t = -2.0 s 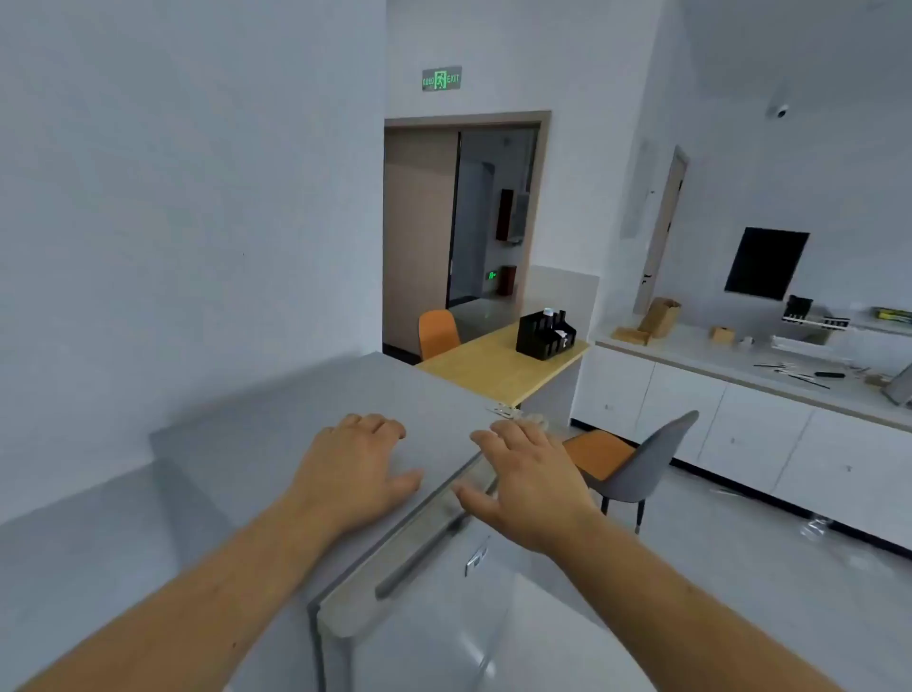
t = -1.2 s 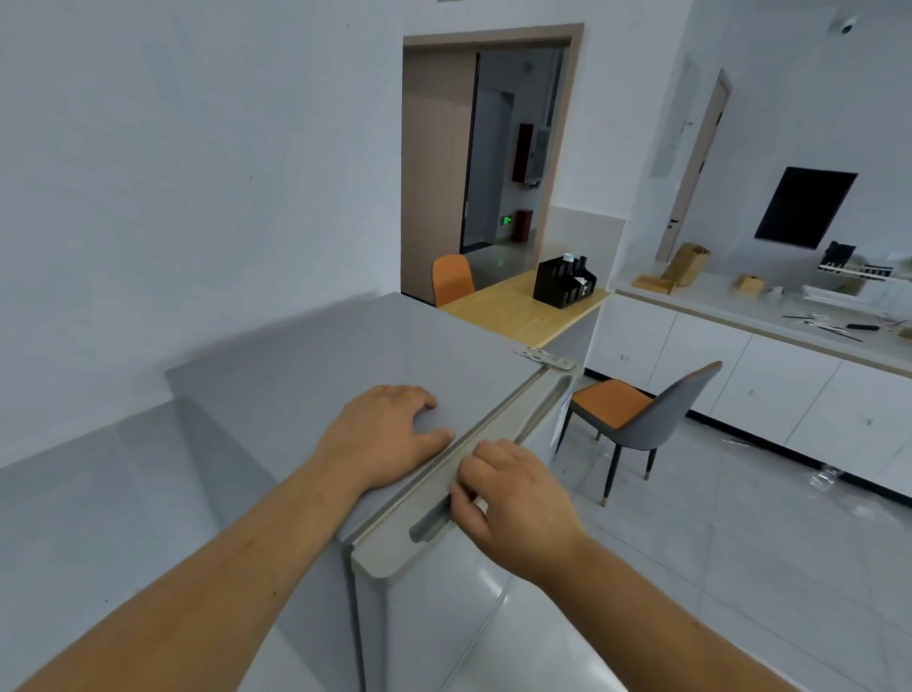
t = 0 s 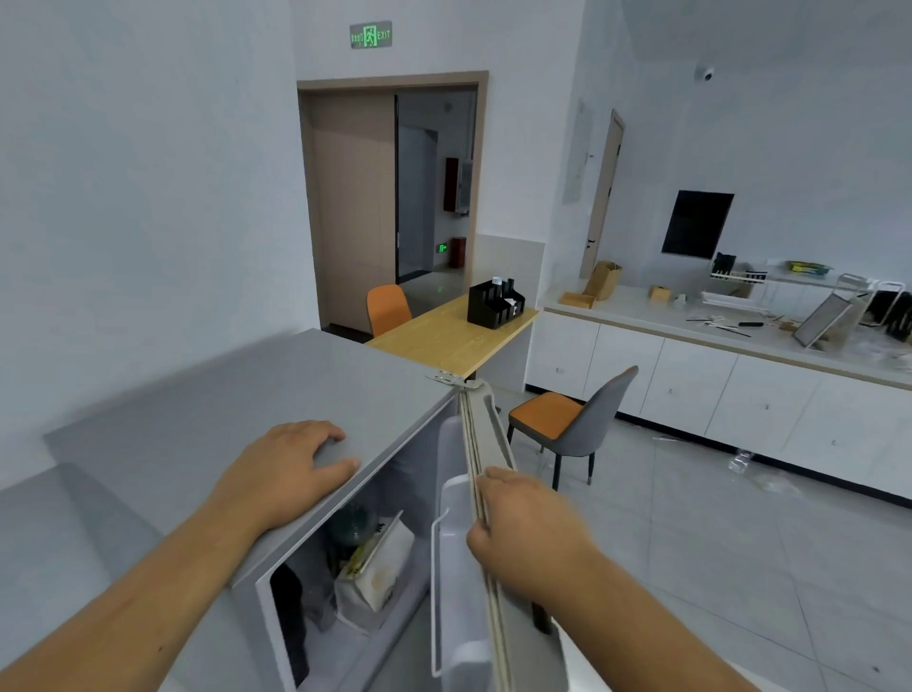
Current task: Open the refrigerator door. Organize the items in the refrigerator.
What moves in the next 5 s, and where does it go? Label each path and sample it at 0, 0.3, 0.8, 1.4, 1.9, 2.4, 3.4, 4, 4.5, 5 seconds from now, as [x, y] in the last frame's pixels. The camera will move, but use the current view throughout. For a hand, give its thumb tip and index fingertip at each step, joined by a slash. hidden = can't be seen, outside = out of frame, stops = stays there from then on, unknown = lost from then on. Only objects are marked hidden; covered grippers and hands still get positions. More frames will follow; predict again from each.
mini refrigerator door: [482, 585] [524, 579] [540, 564] [563, 558] [573, 549] [584, 526] [591, 511] stops
white and yellow carton: [375, 571] [375, 571] [375, 571] [375, 571] [375, 571] [375, 571] [375, 571] [389, 555] [379, 555] [390, 548]
left hand: [355, 458]/[342, 436] [354, 458]/[341, 435] [357, 458]/[342, 436] [352, 462]/[340, 439] [358, 471]/[354, 446] [359, 470]/[352, 444] [458, 592]/[442, 568] [392, 569]/[358, 551] [392, 568]/[364, 561] [414, 556]/[394, 549]
right hand: [480, 512]/[482, 506] [537, 514]/[521, 479] [561, 507]/[561, 480] [603, 489]/[607, 459] [611, 480]/[621, 441] [622, 456]/[633, 421] [530, 533]/[526, 500] [396, 548]/[409, 556] [374, 541]/[379, 554] [395, 514]/[393, 522]

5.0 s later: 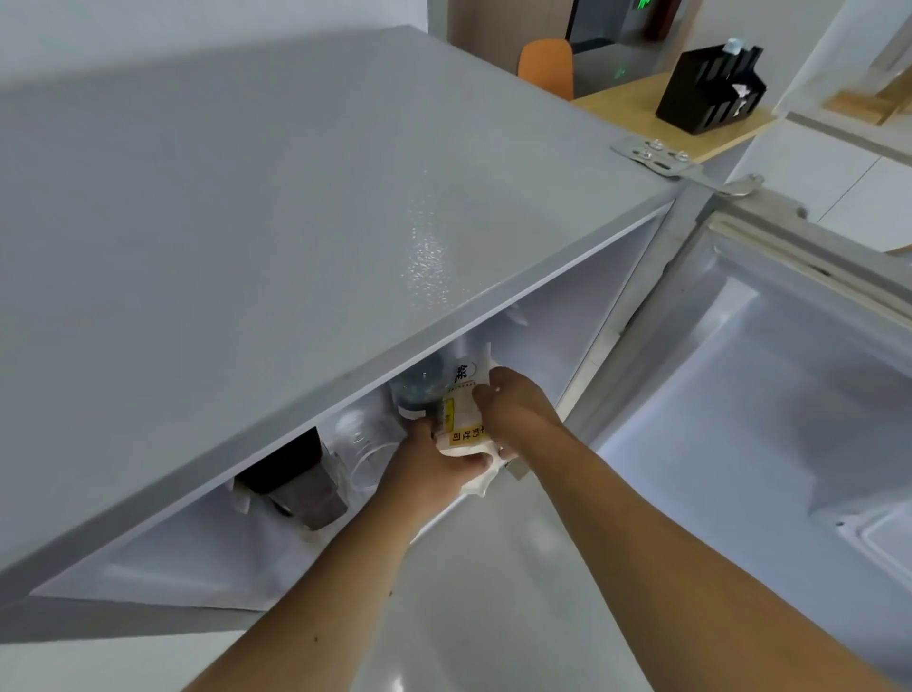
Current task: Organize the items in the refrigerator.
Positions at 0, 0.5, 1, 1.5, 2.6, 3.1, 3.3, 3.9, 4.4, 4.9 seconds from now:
white and yellow carton: [465, 421] [479, 385] [475, 369] [471, 376] [479, 375] stops
clear plastic cup: [366, 454] [366, 454] [366, 454] hidden [380, 455] [374, 449] [378, 457] [376, 445] [429, 451] [442, 439]
clear plastic cup: [423, 381] [423, 381] [423, 381] [423, 381] [447, 456] [444, 454] [440, 453] [428, 446] [444, 427] [446, 431]
left hand: [493, 460]/[469, 426] [508, 415]/[477, 395] [491, 421]/[470, 403] [386, 391]/[392, 391] [428, 470]/[424, 473] [423, 464]/[424, 466] [409, 461]/[413, 472] [391, 455]/[399, 463] [416, 457]/[419, 459] [428, 454]/[428, 443]
right hand: [482, 380]/[477, 388] [490, 349]/[488, 337] [494, 346]/[482, 339] [484, 349]/[472, 342] [480, 450]/[482, 474] [466, 451]/[467, 462] [470, 451]/[470, 453] [425, 433]/[424, 432] [433, 431]/[458, 406] [430, 449]/[462, 409]

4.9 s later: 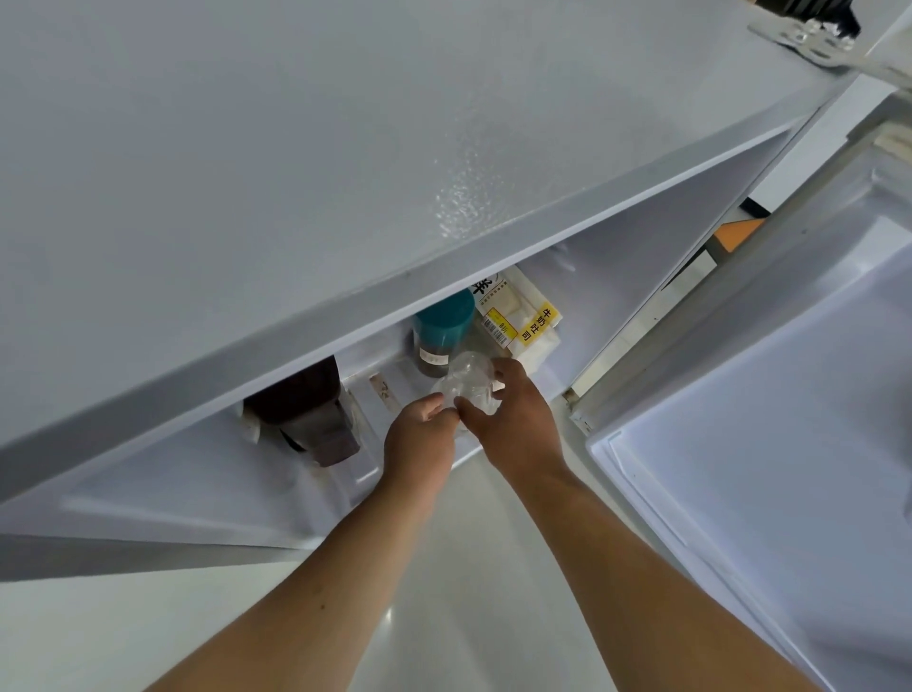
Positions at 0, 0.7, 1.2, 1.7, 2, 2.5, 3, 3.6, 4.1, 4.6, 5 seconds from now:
clear plastic cup: [472, 380] hidden hidden hidden hidden [459, 394] stops
dark brown lidded container: [304, 408] [295, 392] [350, 377] [378, 379] [381, 380] [386, 375] [403, 363] stops
dark brown lidded container: hidden hidden [304, 418] [304, 418] [304, 418] [304, 418] [304, 418] [315, 403] [344, 387] stops
left hand: [449, 402]/[449, 391] [310, 391]/[367, 422] [365, 375]/[403, 395] [399, 390]/[426, 418] [400, 415]/[421, 430] unknown
right hand: [452, 397]/[489, 358] [354, 337]/[367, 355] [368, 328]/[378, 360] [404, 369]/[416, 372] [417, 391]/[418, 376] [387, 461]/[369, 391] [409, 428]/[384, 366] [326, 444]/[309, 404] [349, 430]/[333, 391] [484, 395]/[515, 374] [441, 410]/[470, 357]

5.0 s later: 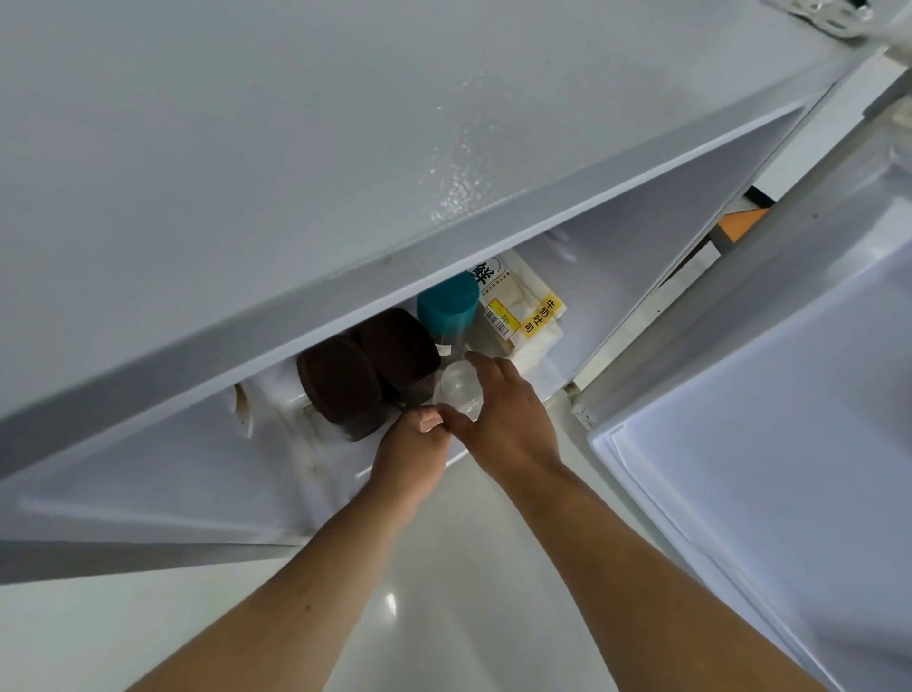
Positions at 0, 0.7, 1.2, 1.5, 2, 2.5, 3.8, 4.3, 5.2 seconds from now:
clear plastic cup: [457, 390] [471, 393] [480, 387] [484, 380] [484, 399] [522, 502] outside outside outside
clear plastic cup: [460, 387] [521, 416] [561, 448] [581, 452] [594, 484] [637, 567] outside outside [311, 647]
left hand: [445, 426]/[459, 414] [481, 443]/[458, 393] [504, 433]/[477, 358] [483, 425]/[475, 372] [486, 450]/[477, 394] [516, 514]/[514, 431] outside outside [218, 676]/[235, 569]
right hand: [439, 404]/[469, 349] [499, 435]/[539, 383] [533, 474]/[581, 418] [552, 481]/[599, 427] [563, 504]/[611, 452] [597, 570]/[649, 515] outside outside [269, 691]/[315, 600]

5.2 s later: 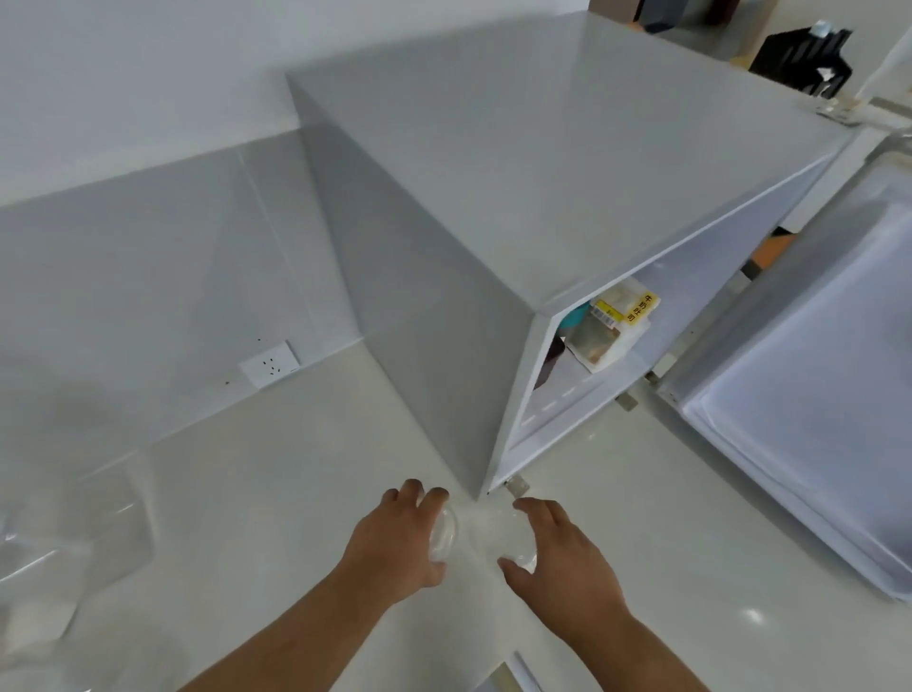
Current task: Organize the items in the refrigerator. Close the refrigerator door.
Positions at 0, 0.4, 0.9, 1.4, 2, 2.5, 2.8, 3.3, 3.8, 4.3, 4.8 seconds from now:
mini refrigerator door: [848, 385] [848, 385] [848, 385] [848, 385] [848, 385] [848, 385] [848, 385] [848, 385] [848, 385] [848, 385] [895, 417]
clear plastic cup: [435, 531] [378, 514] [367, 516] [359, 517] [354, 518] [366, 523] [366, 523] hidden hidden hidden hidden
clear plastic cup: [514, 539] [459, 528] [444, 533] [439, 535] [440, 542] [445, 543] [445, 543] hidden hidden hidden hidden
left hand: [444, 566]/[441, 494] [401, 556]/[399, 491] [387, 566]/[389, 502] [383, 568]/[386, 502] [384, 570]/[387, 498] [421, 549]/[410, 504] [470, 539]/[461, 529] [702, 494]/[681, 453] outside [812, 190]/[755, 143] [763, 188]/[751, 146]
right hand: [499, 561]/[514, 505] [445, 545]/[459, 495] [425, 549]/[439, 499] [421, 552]/[435, 504] [425, 555]/[438, 507] [449, 550]/[472, 504] [521, 551]/[532, 515] [739, 500]/[726, 458] outside outside outside

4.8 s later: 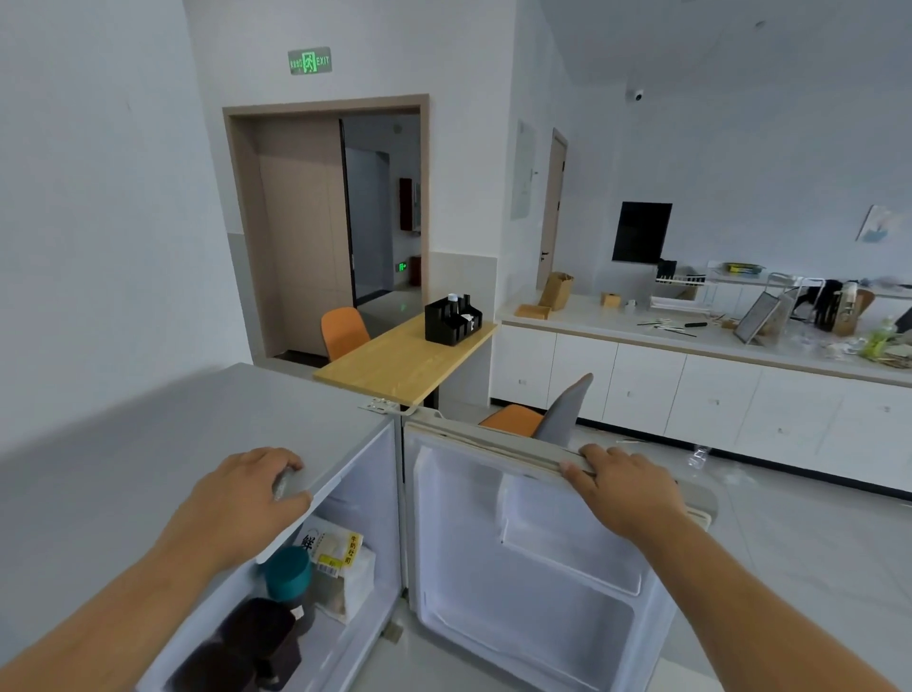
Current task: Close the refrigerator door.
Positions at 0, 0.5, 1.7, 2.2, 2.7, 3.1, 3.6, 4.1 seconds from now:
mini refrigerator door: [534, 549] [537, 566] [431, 616] [368, 633] [355, 642] [341, 639] [336, 635] [332, 635]
right hand: [566, 460]/[585, 462] [567, 473]/[567, 448] [411, 563]/[401, 549] [328, 557]/[325, 561] [300, 549]/[302, 558] [283, 544]/[290, 551] [273, 538]/[284, 556] [286, 522]/[298, 539]

